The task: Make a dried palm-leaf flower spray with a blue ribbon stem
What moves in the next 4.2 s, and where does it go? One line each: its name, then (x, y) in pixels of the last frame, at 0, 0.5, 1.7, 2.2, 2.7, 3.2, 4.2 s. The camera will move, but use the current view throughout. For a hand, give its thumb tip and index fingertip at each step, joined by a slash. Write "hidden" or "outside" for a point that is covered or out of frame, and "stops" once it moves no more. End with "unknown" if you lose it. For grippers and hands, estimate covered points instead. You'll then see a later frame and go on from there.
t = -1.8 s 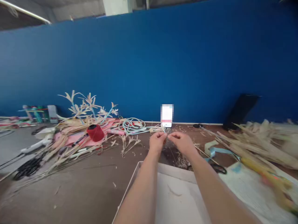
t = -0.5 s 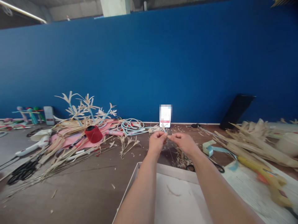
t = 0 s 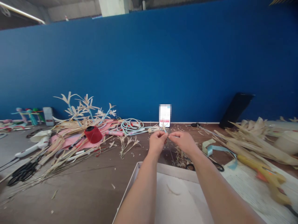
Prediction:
right hand: (170, 136)/(169, 138) (169, 138)/(169, 140) (171, 135)/(170, 137) (170, 137)/(169, 138) (169, 137)/(167, 140) (168, 138)/(166, 142) (168, 138)/(169, 144)

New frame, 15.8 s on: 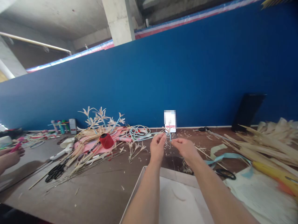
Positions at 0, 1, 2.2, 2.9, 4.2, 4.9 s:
palm-leaf flower spray on wire stem: (170, 136) (176, 133) (171, 133) (169, 138) (167, 137) (166, 137)
light blue ribbon: (219, 158) (228, 161) (230, 158) (224, 159) (223, 159) (222, 160)
small palm-leaf flower sprig: (141, 149) (140, 150) (167, 132) (165, 132) (163, 132) (162, 131)
left hand: (165, 137)/(165, 135) (136, 153)/(138, 153) (166, 140)/(166, 138) (166, 144)/(168, 140) (166, 143)/(166, 142) (165, 142)/(165, 144)
right hand: (172, 141)/(171, 143) (176, 136)/(174, 137) (172, 139)/(170, 140) (170, 141)/(168, 142) stops

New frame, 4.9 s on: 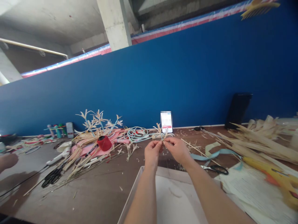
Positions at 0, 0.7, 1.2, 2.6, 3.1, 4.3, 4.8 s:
light blue ribbon: (213, 156) (213, 154) (211, 156) (210, 157) (210, 156) (185, 159) (192, 160)
yellow hot glue gun: (276, 175) (276, 175) (276, 175) (276, 175) (276, 175) (276, 175) (289, 172)
right hand: (165, 142)/(162, 142) (163, 141)/(159, 140) (164, 142)/(160, 141) (165, 141)/(161, 141) (165, 141)/(162, 141) (207, 156)/(204, 155) unknown

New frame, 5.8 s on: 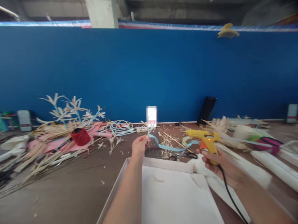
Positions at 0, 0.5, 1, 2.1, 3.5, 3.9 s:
light blue ribbon: (169, 148) (166, 148) (161, 146) stops
yellow hot glue gun: (206, 138) (174, 135) (169, 138) (168, 140) stops
right hand: (202, 153)/(201, 146) (175, 143)/(179, 151) (165, 145)/(165, 146) (164, 146)/(170, 155) (163, 147)/(168, 156) (163, 148)/(169, 158)

